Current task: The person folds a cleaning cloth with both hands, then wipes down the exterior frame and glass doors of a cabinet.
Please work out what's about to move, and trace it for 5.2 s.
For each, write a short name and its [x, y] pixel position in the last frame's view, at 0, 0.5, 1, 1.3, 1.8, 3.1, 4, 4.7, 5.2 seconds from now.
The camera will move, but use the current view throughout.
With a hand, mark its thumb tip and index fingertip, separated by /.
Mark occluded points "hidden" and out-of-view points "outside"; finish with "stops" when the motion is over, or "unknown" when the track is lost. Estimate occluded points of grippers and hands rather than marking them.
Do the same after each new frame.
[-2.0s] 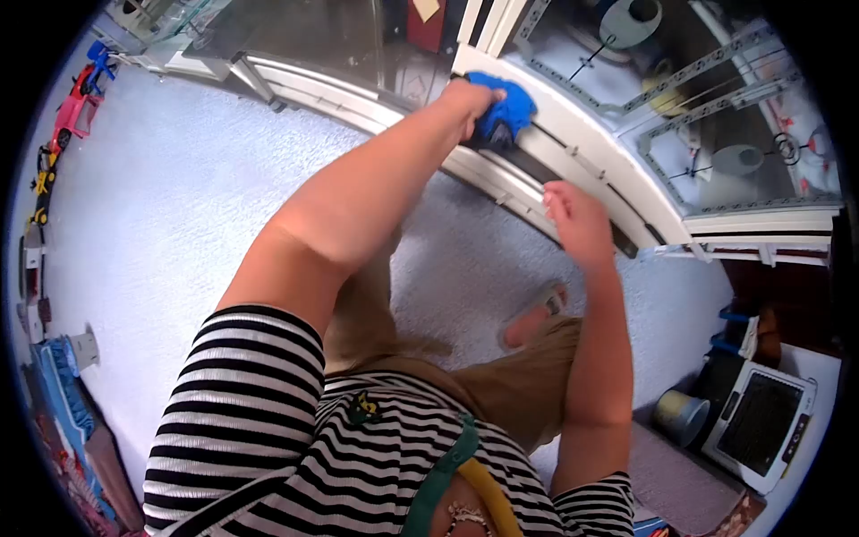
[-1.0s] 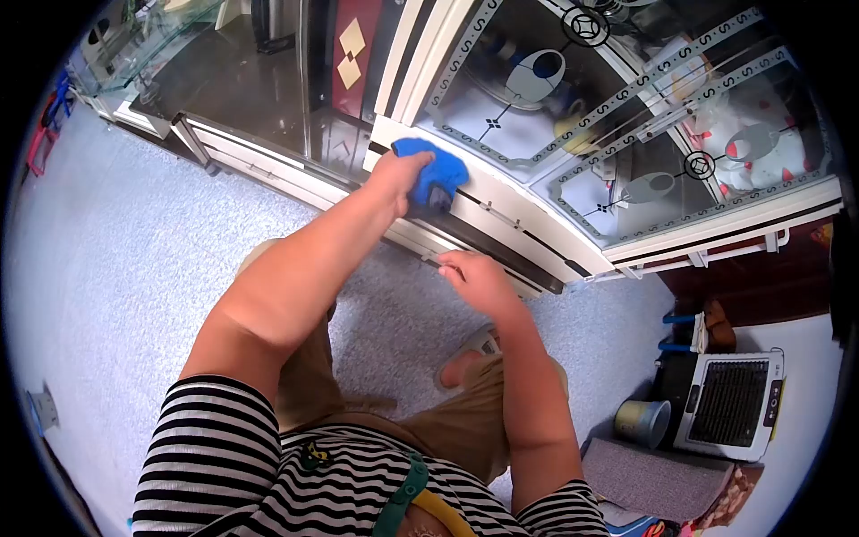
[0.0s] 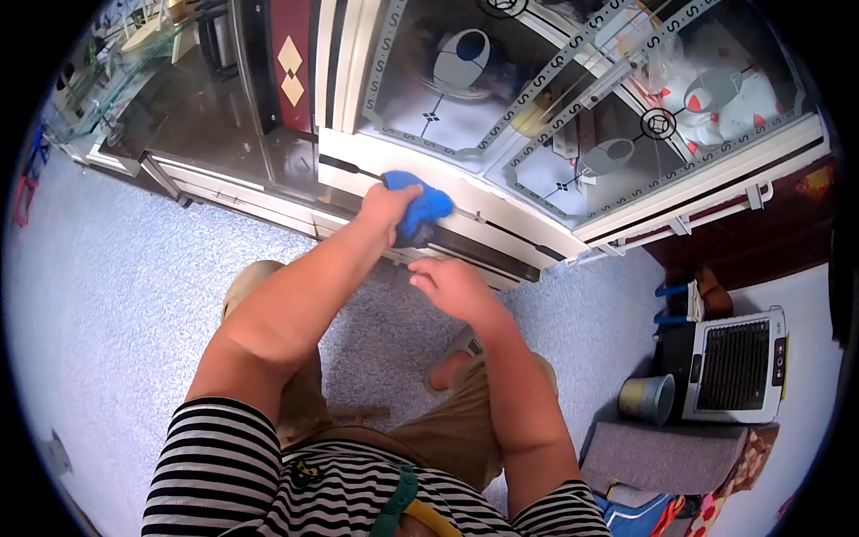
blue cleaning cloth: [421, 205] [417, 207] [410, 190] [414, 204] [410, 204] [409, 205] [416, 200] [407, 191] [380, 186]
left hand: [421, 185]/[412, 191] [416, 186]/[402, 189] [409, 166]/[401, 168] [413, 187]/[400, 186] [407, 184]/[395, 184] [405, 186]/[393, 184] [419, 177]/[405, 179] [404, 166]/[396, 171] [381, 163]/[375, 167]
right hand: [414, 280]/[415, 269] [415, 283]/[416, 269] [410, 286]/[410, 272] [403, 283]/[402, 270] [408, 284]/[409, 272] [401, 285]/[401, 274] [405, 287]/[406, 276] [402, 286]/[402, 274] [398, 282]/[398, 270]

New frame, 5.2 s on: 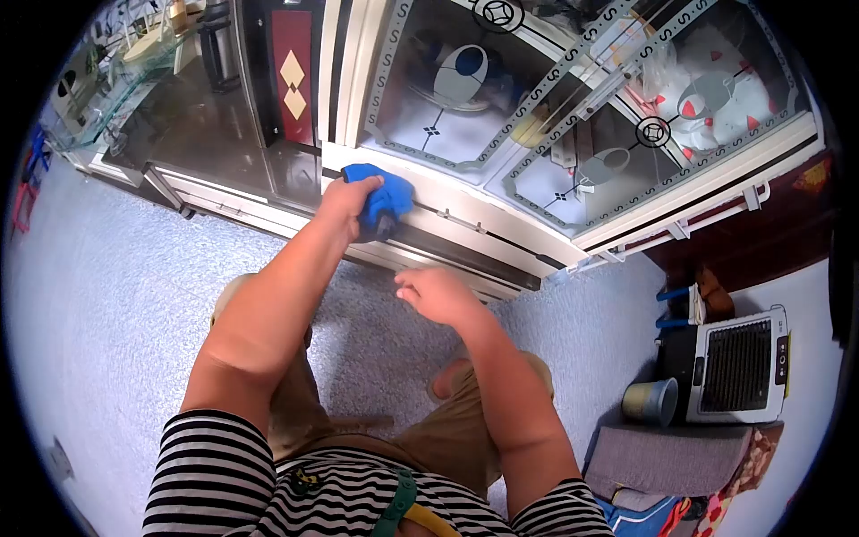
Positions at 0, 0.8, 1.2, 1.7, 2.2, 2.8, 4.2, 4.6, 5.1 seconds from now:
blue cleaning cloth: [383, 199] [435, 216] [506, 239] [468, 220] [621, 266] [603, 253] [504, 267] [499, 240] [688, 226]
left hand: [383, 176]/[377, 180] [438, 191]/[437, 193] [466, 224]/[465, 224] [451, 208]/[442, 219] [469, 221]/[470, 225] [473, 224]/[473, 223] [502, 269]/[498, 241] [500, 237]/[500, 225] [477, 199]/[473, 179]
right hand: [401, 293]/[401, 281] [445, 205]/[443, 202] [522, 233]/[516, 229] [484, 210]/[485, 207] [622, 261]/[643, 269] [607, 250]/[627, 245] [516, 259]/[519, 233] [513, 238]/[501, 224] [693, 233]/[713, 222]

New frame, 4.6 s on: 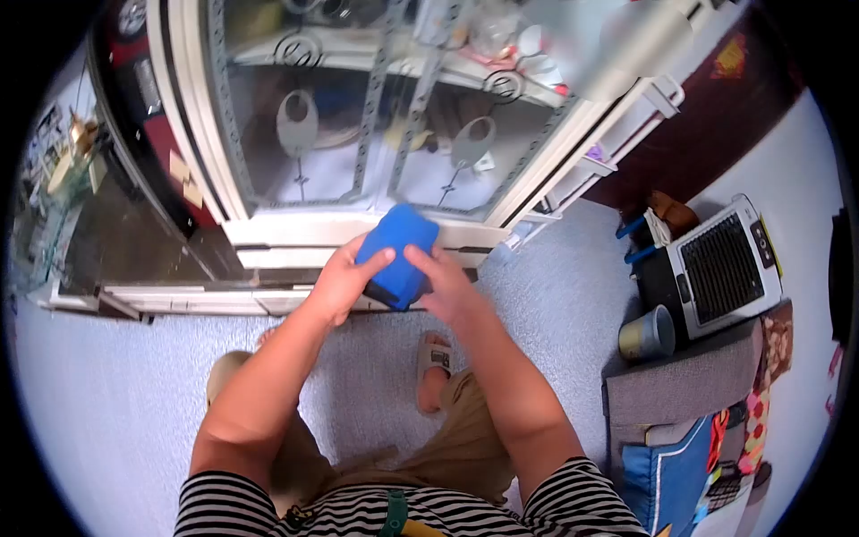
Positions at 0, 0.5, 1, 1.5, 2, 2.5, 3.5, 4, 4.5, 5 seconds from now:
blue cleaning cloth: [399, 254] [581, 163] outside [512, 99] [480, 46] outside hidden [239, 154] outside [291, 188]
left hand: [394, 253]/[396, 240] [353, 228]/[349, 210] [317, 225]/[313, 206] [325, 234]/[304, 208] [317, 222]/[292, 196] [314, 231]/[289, 204] [300, 218]/[269, 198] [284, 213]/[257, 203] stops
right hand: [408, 248]/[401, 237] [590, 168]/[611, 147] [542, 25]/outside [546, 115]/[531, 78] [493, 71]/[486, 29] outside unknown

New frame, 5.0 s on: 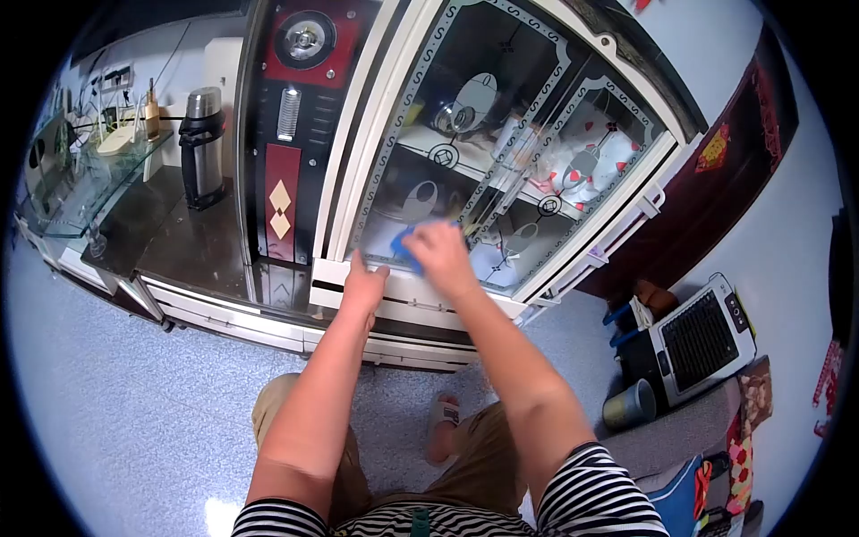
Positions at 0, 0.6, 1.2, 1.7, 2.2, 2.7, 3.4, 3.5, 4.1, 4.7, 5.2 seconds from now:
blue cleaning cloth: [405, 246] [419, 186] [497, 44] [387, 251] [479, 66] [395, 204] [340, 224] [344, 224] [368, 123] [453, 9] [346, 240]
left hand: [387, 266]/[357, 250] [388, 267]/[362, 251] [388, 266]/[362, 251] [387, 268]/[363, 249] [391, 266]/[365, 251] [368, 258]/[343, 242] [361, 259]/[324, 243] [359, 262]/[323, 242] [364, 263]/[323, 244] [362, 267]/[326, 245] [355, 263]/[324, 242]
right hand: [418, 248]/[410, 238] [434, 193]/[422, 175] [517, 57]/[508, 16] [395, 260]/[383, 246] [498, 84]/[487, 48] [413, 209]/[396, 194] [354, 230]/[338, 217] [358, 233]/[340, 221] [376, 123]/[361, 108] [485, 17]/outside [359, 248]/[343, 239]

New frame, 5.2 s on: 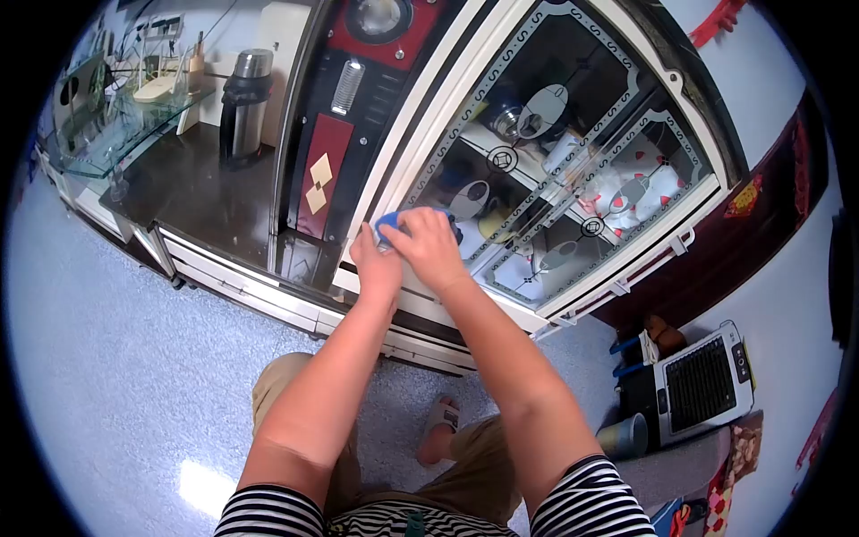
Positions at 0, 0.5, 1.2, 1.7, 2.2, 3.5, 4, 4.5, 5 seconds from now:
blue cleaning cloth: [389, 226] [547, 50] [560, 110] [441, 250] [599, 81] [412, 236] [549, 51] [433, 210] [441, 93]
left hand: [390, 251]/[361, 224] [391, 252]/[362, 227] [395, 260]/[366, 237] [405, 258]/[374, 239] [407, 257]/[372, 238] [401, 261]/[369, 237] stops
right hand: [401, 236]/[386, 223] [564, 69]/[550, 34] [573, 119]/[565, 96] [449, 257]/[444, 242] [609, 100]/[609, 67] [422, 240]/[412, 225] [563, 74]/[558, 37] [443, 213]/[434, 200] [454, 105]/[440, 79]

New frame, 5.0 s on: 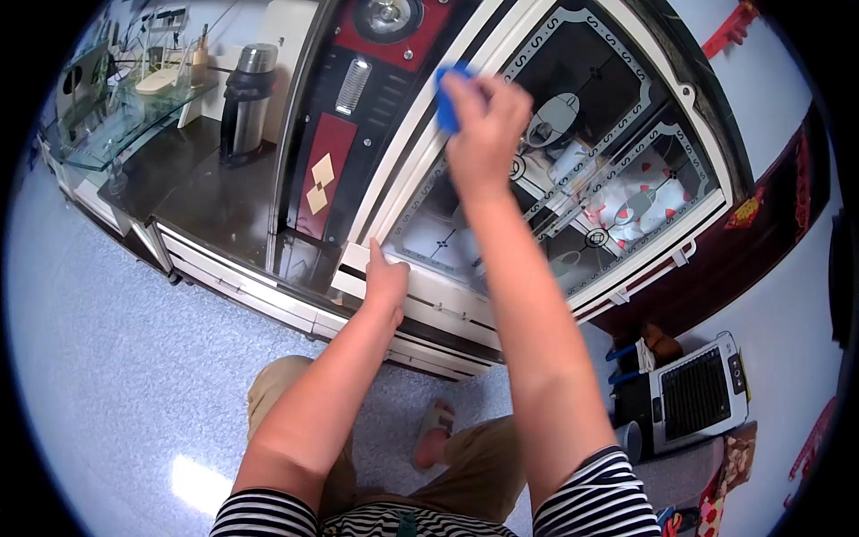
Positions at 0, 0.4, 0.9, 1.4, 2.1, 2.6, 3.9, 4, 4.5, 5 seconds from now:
blue cleaning cloth: [451, 97] [418, 172] [415, 154] [549, 65] [464, 220] [606, 187] [477, 339] [478, 346] [373, 317] [368, 317]
left hand: [403, 268]/[373, 244] [397, 270]/[369, 241] [400, 268]/[371, 243] [402, 270]/[371, 248] [408, 273]/[380, 248] [436, 277]/[432, 256] [386, 330]/[384, 317] [362, 341]/[359, 329] [308, 347]/[308, 330] [307, 360]/[312, 337]
right hand: [464, 110]/[451, 83] [435, 173]/[420, 158] [428, 163]/[413, 142] [575, 87]/[561, 43] [475, 229]/[468, 218] [614, 207]/[615, 178] [487, 336]/[484, 334] [490, 342]/[488, 340] [383, 317]/[381, 315] [380, 322]/[374, 306]

